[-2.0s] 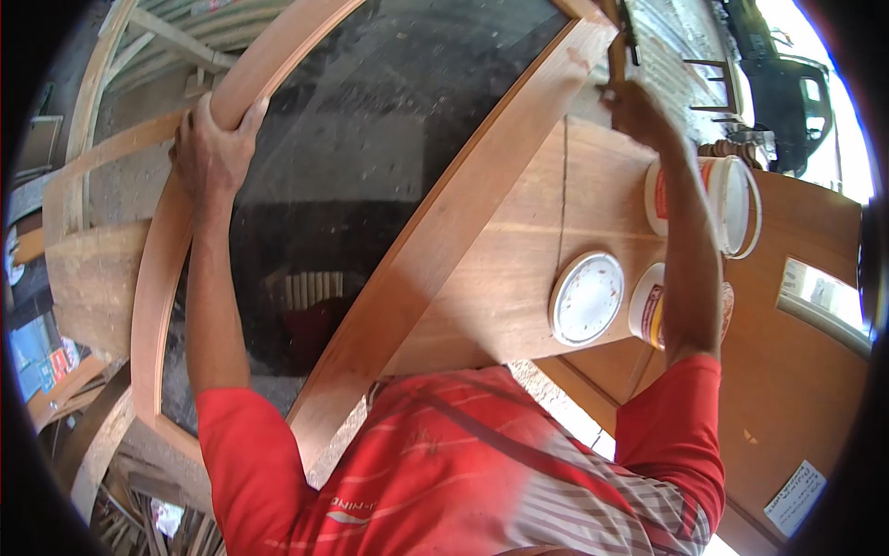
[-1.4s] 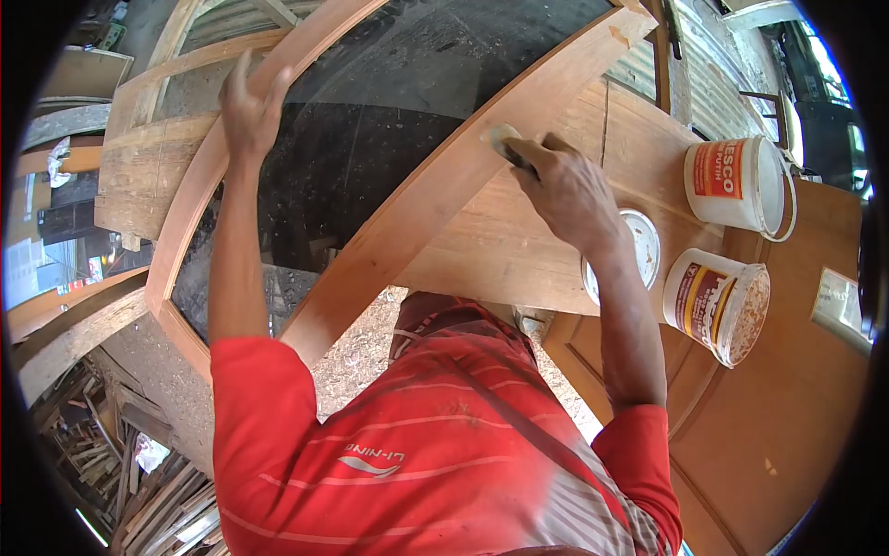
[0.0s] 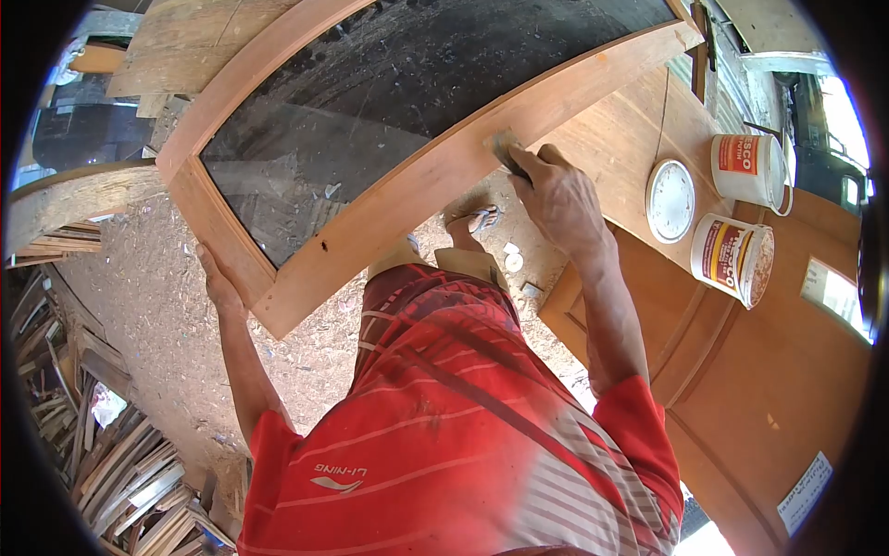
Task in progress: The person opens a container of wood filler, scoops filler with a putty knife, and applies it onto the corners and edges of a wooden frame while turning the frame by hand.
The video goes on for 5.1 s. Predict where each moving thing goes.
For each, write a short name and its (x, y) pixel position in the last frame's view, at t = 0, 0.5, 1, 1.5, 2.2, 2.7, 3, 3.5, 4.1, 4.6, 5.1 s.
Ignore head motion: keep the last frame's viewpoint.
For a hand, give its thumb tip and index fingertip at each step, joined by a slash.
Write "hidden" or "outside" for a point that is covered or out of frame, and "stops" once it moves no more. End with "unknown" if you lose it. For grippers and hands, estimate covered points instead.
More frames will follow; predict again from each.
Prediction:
wooden frame with dark glass pane: (403, 90) (397, 94) (390, 91) (397, 89) (402, 80) (400, 82) (397, 125) (406, 127) (414, 124) (419, 125) (405, 128)
putty knife with dark handle: (511, 157) (519, 166) (436, 206) (437, 206) (507, 142) (529, 157) (478, 239) (497, 282) (516, 252) (475, 279) (470, 287)
left hand: (199, 248)/(220, 243) (200, 246)/(220, 235) (198, 248)/(219, 235) (201, 245)/(220, 237) (199, 249)/(221, 237) (204, 246)/(227, 235) (248, 266)/(263, 250) (259, 280)/(273, 258) (257, 271)/(267, 251) (257, 277)/(268, 255) (265, 276)/(274, 256)
right hand: (518, 182)/(516, 156) (529, 195)/(525, 166) (444, 243)/(442, 197) (445, 228)/(435, 196) (516, 164)/(517, 141) (534, 180)/(534, 151) (482, 259)/(483, 224) (498, 307)/(492, 293) (515, 264)/(517, 266) (479, 291)/(489, 293) (474, 310)/(469, 293)

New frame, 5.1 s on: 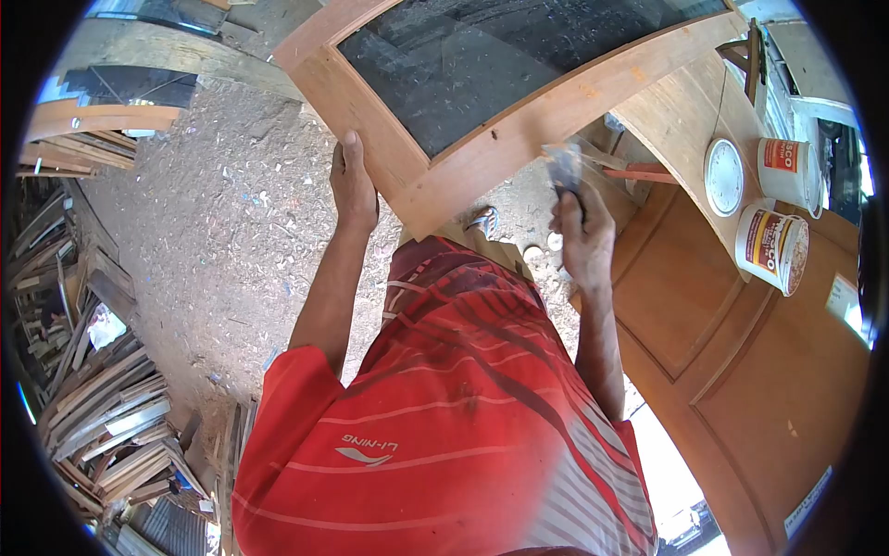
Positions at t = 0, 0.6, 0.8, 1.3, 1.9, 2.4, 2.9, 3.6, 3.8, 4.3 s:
wooden frame with dark glass pane: (521, 35) (499, 30) (513, 29) (499, 45) (488, 37) (512, 17) (543, 4) (545, 1) outside outside
putty knife with dark handle: (565, 177) (583, 192) (584, 195) (576, 181) (572, 155) hidden hidden hidden hidden (810, 268)
left hand: (349, 134)/(354, 133) (358, 145)/(377, 142) (358, 145)/(377, 148) (352, 133)/(368, 144) (352, 114)/(362, 124) (356, 101)/(369, 125) (357, 98)/(336, 116) (354, 102)/(336, 121) (340, 109)/(320, 126) (331, 104)/(324, 123)
right hand: (567, 199)/(561, 186) (581, 199)/(568, 202) (581, 201)/(573, 202) (571, 187)/(563, 191) (566, 165)/(558, 163) (791, 266)/(790, 257) (790, 259)/(786, 265) (781, 244)/(779, 248) (780, 241)/(777, 244) (814, 274)/(807, 279)

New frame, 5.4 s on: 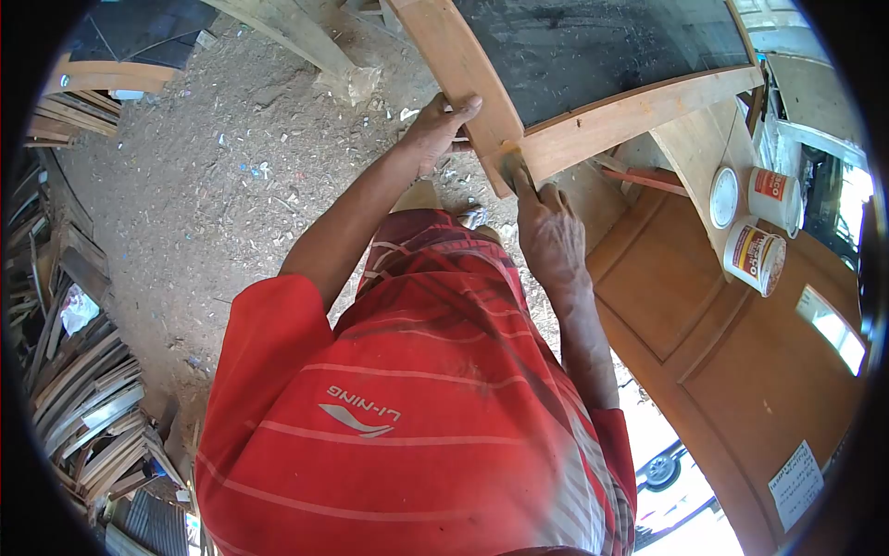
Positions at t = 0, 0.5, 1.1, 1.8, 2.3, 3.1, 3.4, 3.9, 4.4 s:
wooden frame with dark glass pane: (618, 35) (602, 26) (600, 47) (569, 63) (561, 69) (604, 3) outside (564, 32) (558, 25)
putty knife with dark handle: (520, 174) (492, 194) (515, 162) (528, 176) (531, 192) (474, 41) (459, 34) (448, 117) (414, 62)
left hand: (480, 98)/(472, 99) (481, 98)/(476, 96) (484, 100)/(481, 99) (483, 101)/(474, 96) (480, 101)/(470, 92) (382, 2)/(396, 19) outside outside outside
right hand: (530, 204)/(520, 172) (495, 215)/(497, 183) (517, 190)/(519, 159) (536, 202)/(529, 173) (545, 224)/(536, 205) (476, 58)/(478, 43) (458, 50)/(465, 35) (422, 140)/(461, 116) (389, 87)/(423, 61)

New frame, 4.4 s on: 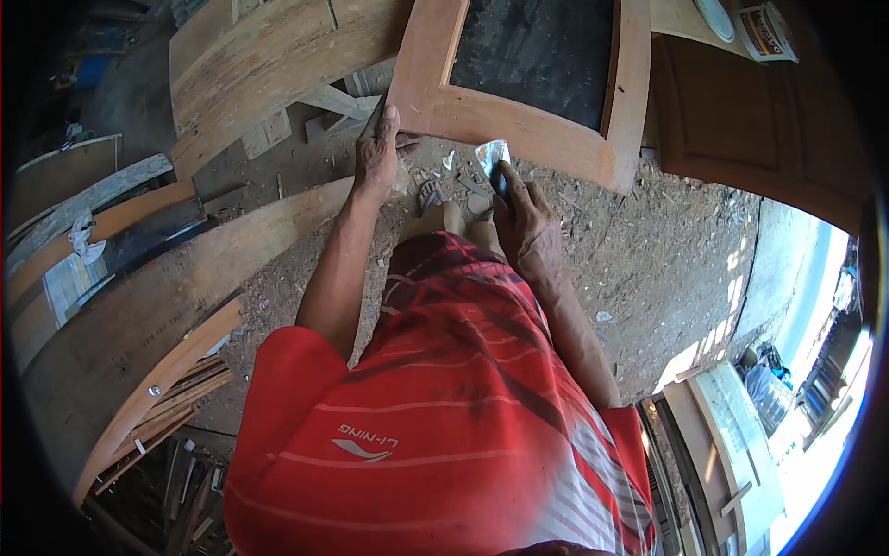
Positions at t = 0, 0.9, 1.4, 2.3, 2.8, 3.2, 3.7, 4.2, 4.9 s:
wooden frame with dark glass pane: (538, 31) (524, 20) (516, 4) (505, 6) (507, 11) (506, 9) (504, 8) (520, 2) (522, 5)
putty knife with dark handle: (497, 170) (549, 172) (477, 118) (463, 132) (448, 146) (462, 128) (440, 140) (438, 143) (441, 120)
right hand: (499, 203)/(503, 164) (574, 185)/(554, 167) (488, 139)/(484, 121) (471, 151)/(475, 145) (451, 170)/(453, 147) (462, 157)/(466, 138) (475, 161)/(453, 139) (481, 163)/(452, 135) (479, 149)/(454, 122)

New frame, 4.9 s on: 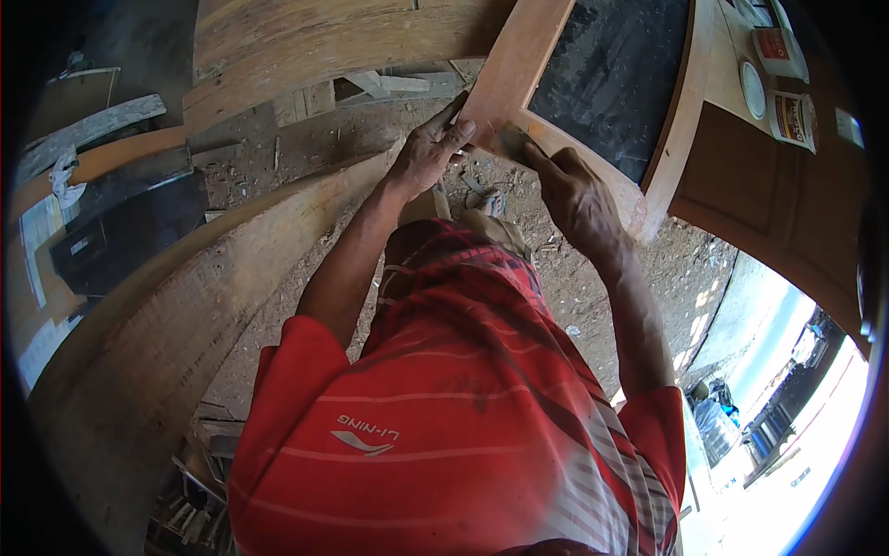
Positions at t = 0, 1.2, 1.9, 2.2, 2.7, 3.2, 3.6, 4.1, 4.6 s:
wooden frame with dark glass pane: (625, 63) (620, 77) (618, 93) stops
putty knife with dark handle: (520, 147) (595, 213) (605, 244) (599, 241) (603, 238) (610, 232) (602, 233) (603, 217) (581, 202)
right hand: (549, 186)/(533, 154) (574, 233)/(602, 210) (596, 257)/(584, 257) (593, 254)/(580, 256) (597, 249)/(581, 252) (604, 248)/(598, 240) (602, 252)/(609, 230) (601, 242)/(610, 221) (576, 235)/(589, 211)

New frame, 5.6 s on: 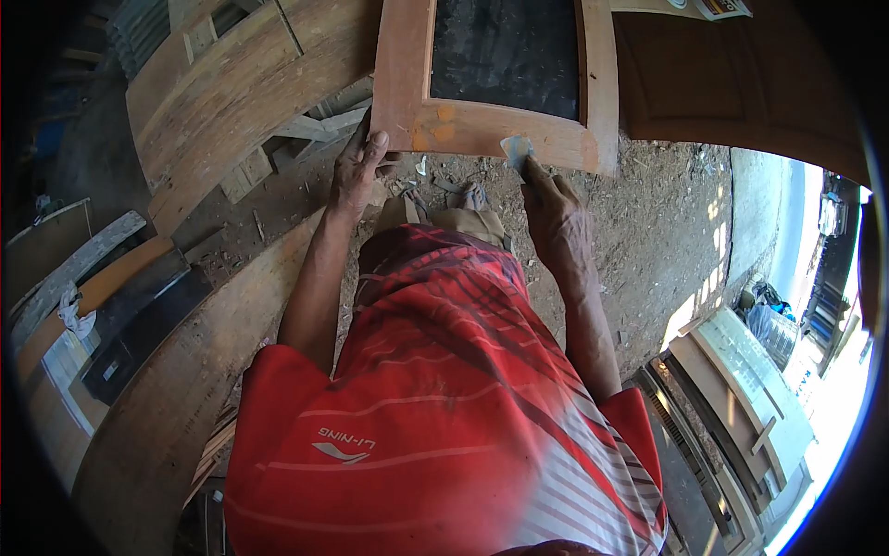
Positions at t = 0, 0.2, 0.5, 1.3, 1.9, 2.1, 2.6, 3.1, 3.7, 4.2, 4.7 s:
wooden frame with dark glass pane: (506, 31) (506, 36) (507, 31) (505, 42) (512, 28) (510, 27) (512, 23) (507, 11) outside stops
putty knife with dark handle: (521, 158) (520, 164) (518, 232) (547, 186) (497, 157) (480, 138) (463, 139) (453, 132) (609, 185) (640, 134) (524, 164)
left hand: (384, 133)/(385, 120) (383, 133)/(385, 122) (383, 132)/(385, 127) (382, 133)/(387, 126) (381, 134)/(376, 113) (382, 133)/(377, 114) (380, 133)/(380, 115) (381, 137)/(377, 117) (537, 55)/(509, 85) (587, 160)/(567, 174) (427, 90)/(419, 116)
right hand: (528, 192)/(531, 160) (519, 196)/(524, 163) (506, 244)/(509, 226) (546, 199)/(538, 210) (500, 183)/(498, 177) (490, 161)/(486, 140) (480, 169)/(477, 139) (469, 161)/(466, 139) (604, 208)/(606, 186) (645, 158)/(640, 129) (550, 180)/(537, 161)

